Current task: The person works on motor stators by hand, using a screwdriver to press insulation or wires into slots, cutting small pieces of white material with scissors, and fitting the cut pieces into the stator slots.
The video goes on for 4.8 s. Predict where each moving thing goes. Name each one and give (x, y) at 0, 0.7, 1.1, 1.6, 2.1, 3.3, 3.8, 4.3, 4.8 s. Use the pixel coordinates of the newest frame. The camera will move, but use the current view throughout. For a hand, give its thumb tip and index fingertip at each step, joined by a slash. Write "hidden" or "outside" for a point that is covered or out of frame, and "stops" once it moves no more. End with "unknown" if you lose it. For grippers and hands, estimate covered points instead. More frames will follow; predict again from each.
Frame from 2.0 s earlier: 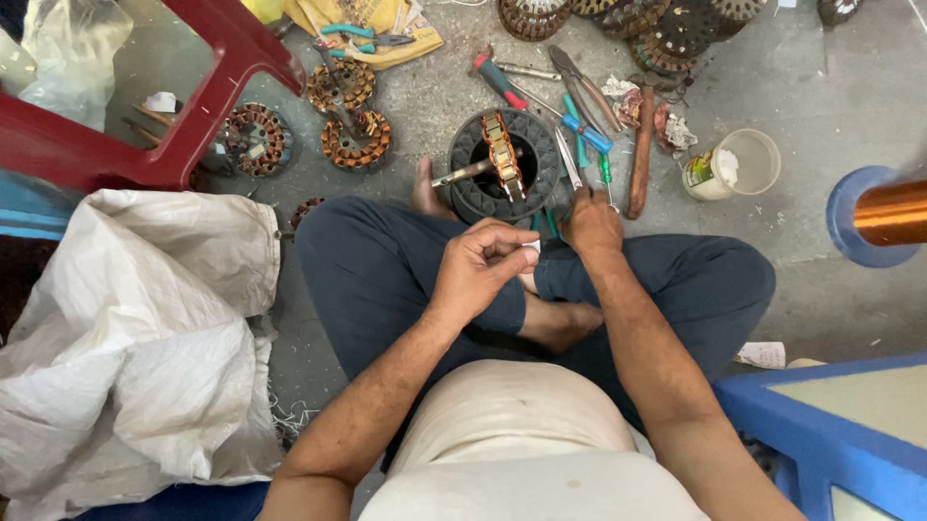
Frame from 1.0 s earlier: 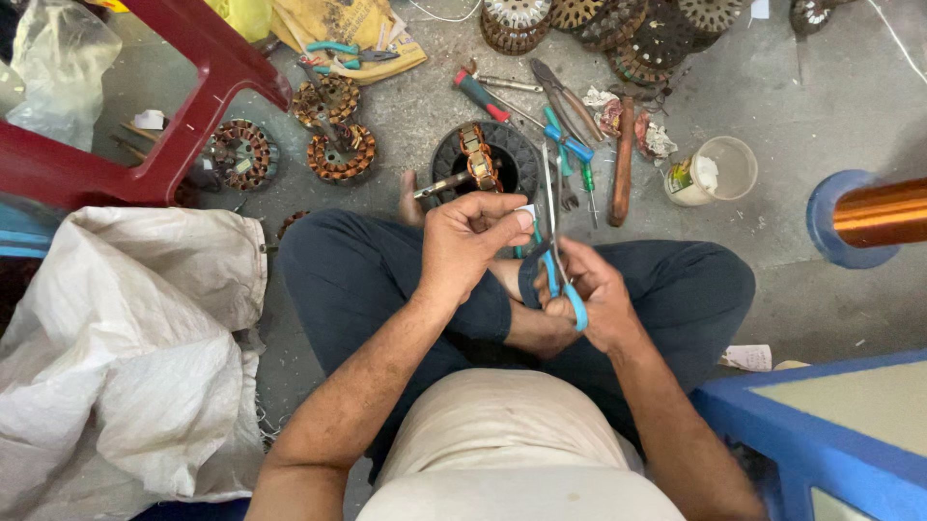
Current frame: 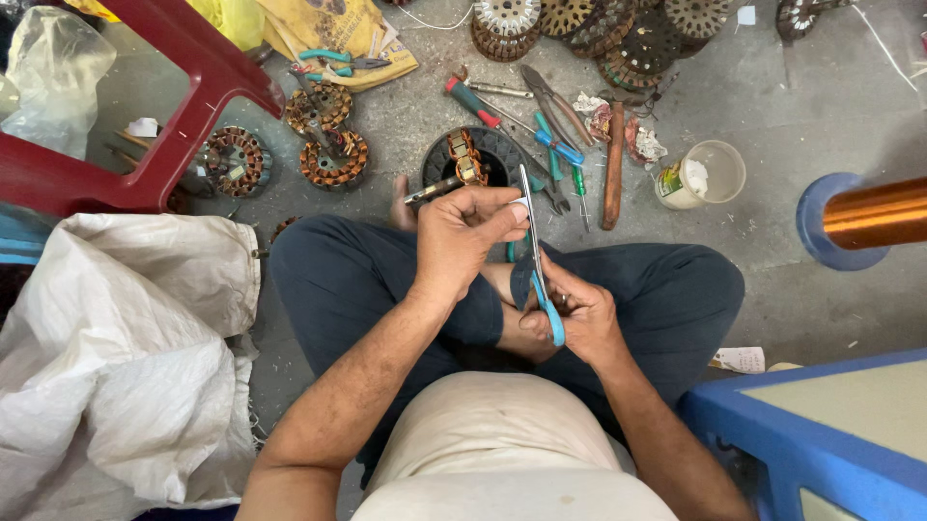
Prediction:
blue-handled scissors: (536, 258) (536, 255) (535, 256) (565, 211) (551, 182) stops
small white insulation piece: (520, 205) (521, 203) (518, 205) (509, 223) (501, 240) (514, 256) (512, 257) (510, 253) (505, 254)
left hand: (520, 209)/(519, 194) (517, 208)/(517, 194) (518, 210)/(515, 197) (504, 231)/(502, 216) (498, 246)/(498, 229) (508, 262)/(508, 249) (510, 273)/(509, 256) (504, 263)/(505, 250) (498, 258)/(497, 249)
right hand: (523, 325)/(536, 252) (538, 331)/(539, 248) (535, 332)/(540, 251) (550, 246)/(566, 187) (532, 216)/(533, 197) (524, 264)/(525, 247) (521, 261)/(520, 245) (517, 256)/(522, 246) (517, 259)/(511, 244)

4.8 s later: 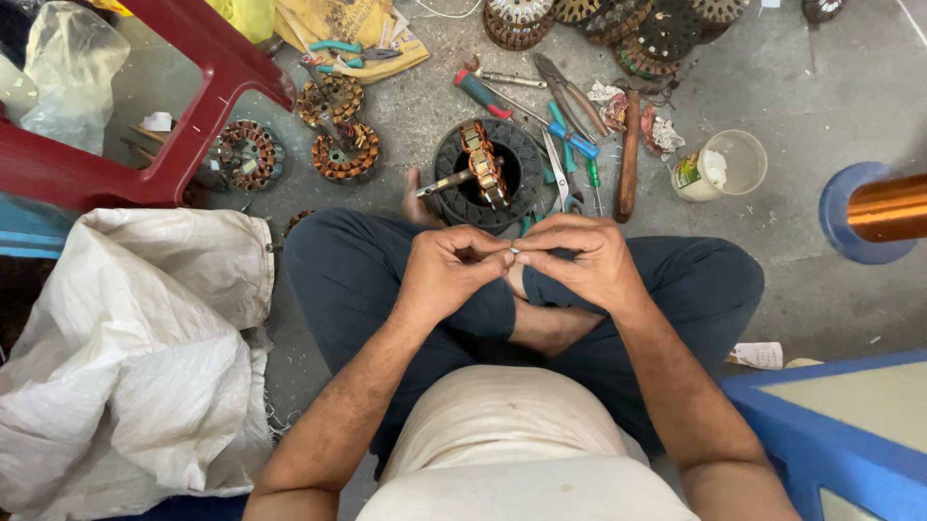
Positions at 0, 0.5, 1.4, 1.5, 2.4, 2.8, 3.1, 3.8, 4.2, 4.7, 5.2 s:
small white insulation piece: (514, 252) (513, 218) (501, 177) (502, 177) (499, 179) (499, 178) (502, 179) stops
left hand: (507, 256)/(506, 247) (504, 238)/(508, 228) (485, 191)/(485, 142) (485, 191)/(485, 142) (484, 184)/(487, 150) (484, 186)/(487, 149) (483, 184)/(486, 148) (482, 184)/(483, 148) (486, 186)/(487, 151) (485, 189)/(485, 150) (487, 200)/(485, 155)
right hand: (526, 257)/(520, 242) (524, 227)/(519, 210) (508, 185)/(510, 171) (506, 185)/(508, 172) (510, 190)/(505, 179) (510, 186)/(508, 169) (511, 183)/(510, 171) (506, 185)/(509, 173) (511, 187)/(512, 172) (511, 191)/(513, 176) (517, 185)/(512, 170)

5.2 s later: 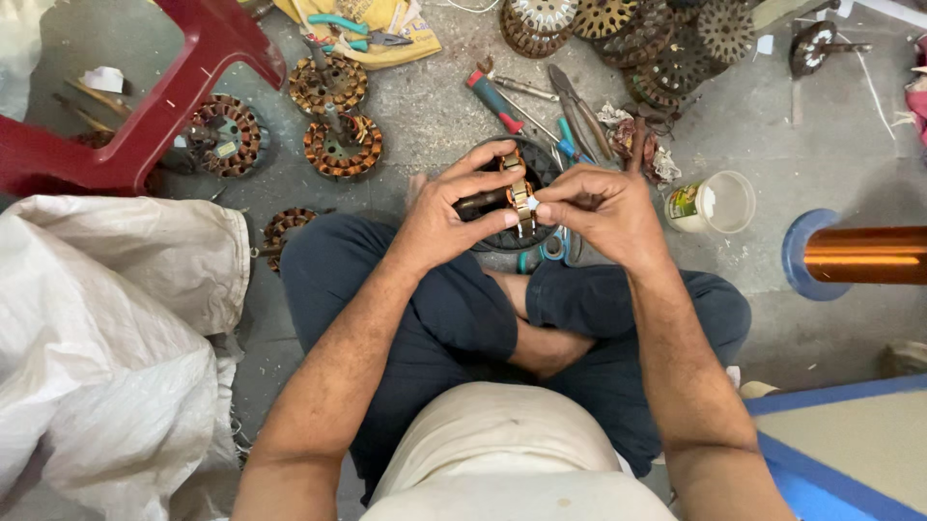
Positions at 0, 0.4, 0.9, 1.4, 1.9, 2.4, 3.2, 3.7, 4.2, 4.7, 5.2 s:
small white insulation piece: (532, 204) (522, 199) (522, 203) (516, 203) (512, 207) (508, 204) hidden hidden hidden hidden hidden
small green screwdriver: hidden hidden hidden hidden hidden (593, 226) (594, 205) (594, 197) (586, 185) (588, 200) (590, 220)
left hand: (512, 225)/(516, 178) (500, 221)/(507, 174) (503, 222)/(496, 202) (501, 218)/(496, 202) (497, 215)/(493, 198) (489, 204)/(488, 191) (529, 245)/(510, 126) (520, 249)/(515, 153) (508, 231)/(512, 161) (509, 229)/(515, 163) (513, 220)/(513, 151)
right hand: (541, 211)/(540, 196) (534, 206)/(529, 191) (535, 204)/(531, 192) (528, 207)/(526, 194) (520, 205)/(523, 197) (514, 205)/(522, 194) (595, 218)/(600, 209) (590, 220)/(606, 204) (584, 215)/(588, 205) (576, 197)/(573, 190) (589, 201)/(615, 165)

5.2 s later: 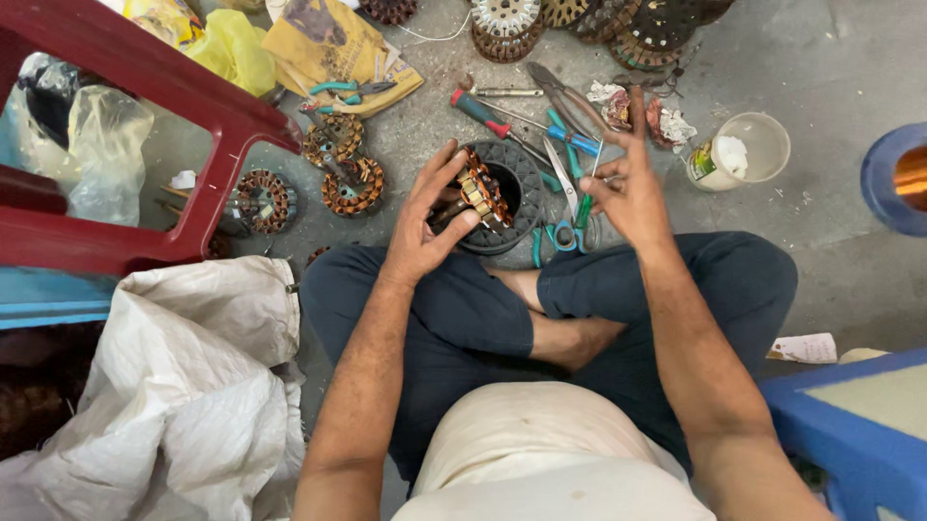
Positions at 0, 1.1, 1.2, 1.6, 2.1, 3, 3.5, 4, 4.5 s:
copper-wound stator with shaft: (479, 190) (468, 197) (469, 199) (471, 202) (467, 204) (458, 205) (459, 207) (459, 207) (474, 200)
small green screwdriver: (587, 203) (541, 226) (533, 233) (548, 189) (544, 230) (500, 198) (525, 188) (521, 176) (590, 141)
left hand: (478, 217)/(464, 155) (473, 216)/(459, 153) (473, 217)/(461, 156) (473, 219)/(463, 161) (470, 219)/(458, 161) (486, 234)/(455, 215) (486, 235)/(451, 219) (486, 237)/(451, 222) (494, 238)/(464, 211)
right hand: (586, 184)/(607, 142) (511, 220)/(526, 207) (502, 218)/(524, 207) (506, 203)/(531, 182) (498, 217)/(521, 213) (481, 202)/(492, 186) (490, 197)/(510, 179) (488, 198)/(506, 171) (573, 191)/(582, 158)

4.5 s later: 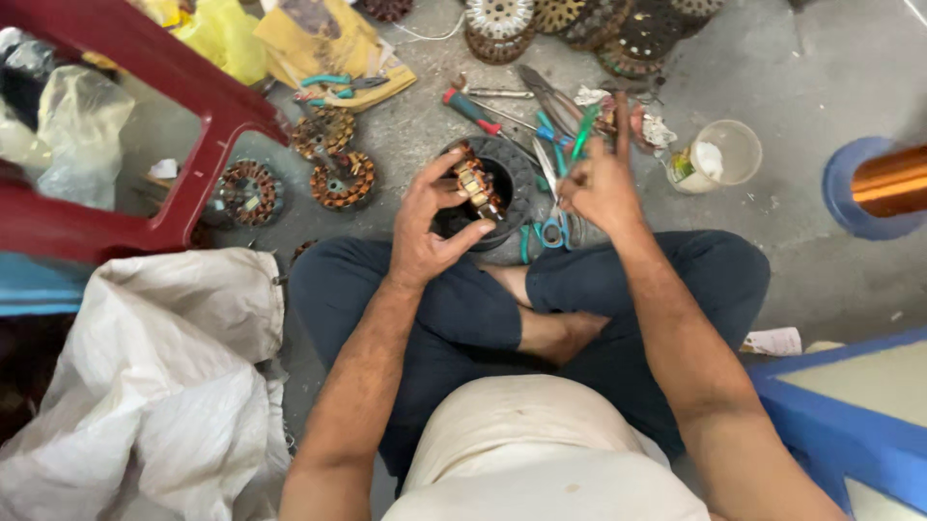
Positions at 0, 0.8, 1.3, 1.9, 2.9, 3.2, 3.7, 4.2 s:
blue-handled scissors: (555, 195) (555, 195) (555, 195) (555, 195) (558, 186) (561, 194) (546, 252) (548, 250)
small green screwdriver: (582, 137) (595, 191) stops
small white insulation piece: hidden hidden hidden (522, 274) (510, 238) (516, 216) (521, 198) (527, 195)
left hand: (491, 227)/(463, 199) (427, 176)/(397, 150) (424, 172)/(401, 148) (523, 265)/(522, 249) (506, 246)/(504, 225) (514, 223)/(511, 202) (519, 201)/(522, 182) (521, 197)/(521, 183)
right hand: (564, 187)/(573, 155) (693, 170)/(718, 163) (704, 142)/(728, 150) (526, 272)/(524, 244) (564, 218)/(572, 195) (556, 217)/(569, 188) (552, 331)/(550, 257) (556, 330)/(552, 256)

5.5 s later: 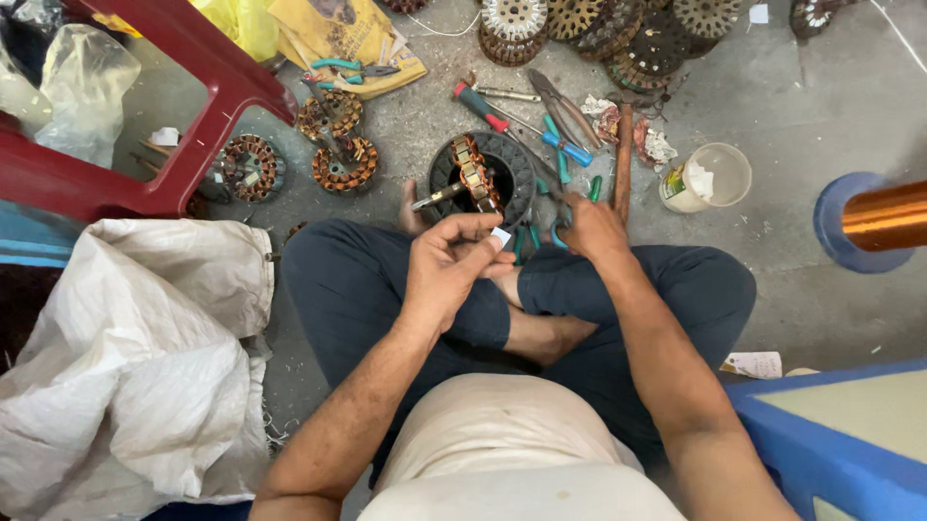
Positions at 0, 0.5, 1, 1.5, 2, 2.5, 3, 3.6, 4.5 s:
small white insulation piece: (500, 236) (517, 250) (531, 269) (529, 273) (526, 271) (523, 274) (522, 281) (515, 220) (491, 185)
left hand: (495, 239)/(498, 222) (511, 256)/(511, 242) (522, 272)/(525, 265) (521, 278)/(521, 267) (521, 285)/(521, 271) (518, 284)/(520, 275) (515, 285)/(517, 279) (497, 239)/(499, 210) (475, 201)/(468, 146)
right hand: (554, 234)/(560, 193) (542, 256)/(537, 233) (537, 275)/(543, 267) (537, 279)/(538, 263) (537, 276)/(533, 260) (534, 280)/(534, 269) (533, 285)/(531, 270) (522, 232)/(520, 214) (498, 195)/(499, 182)

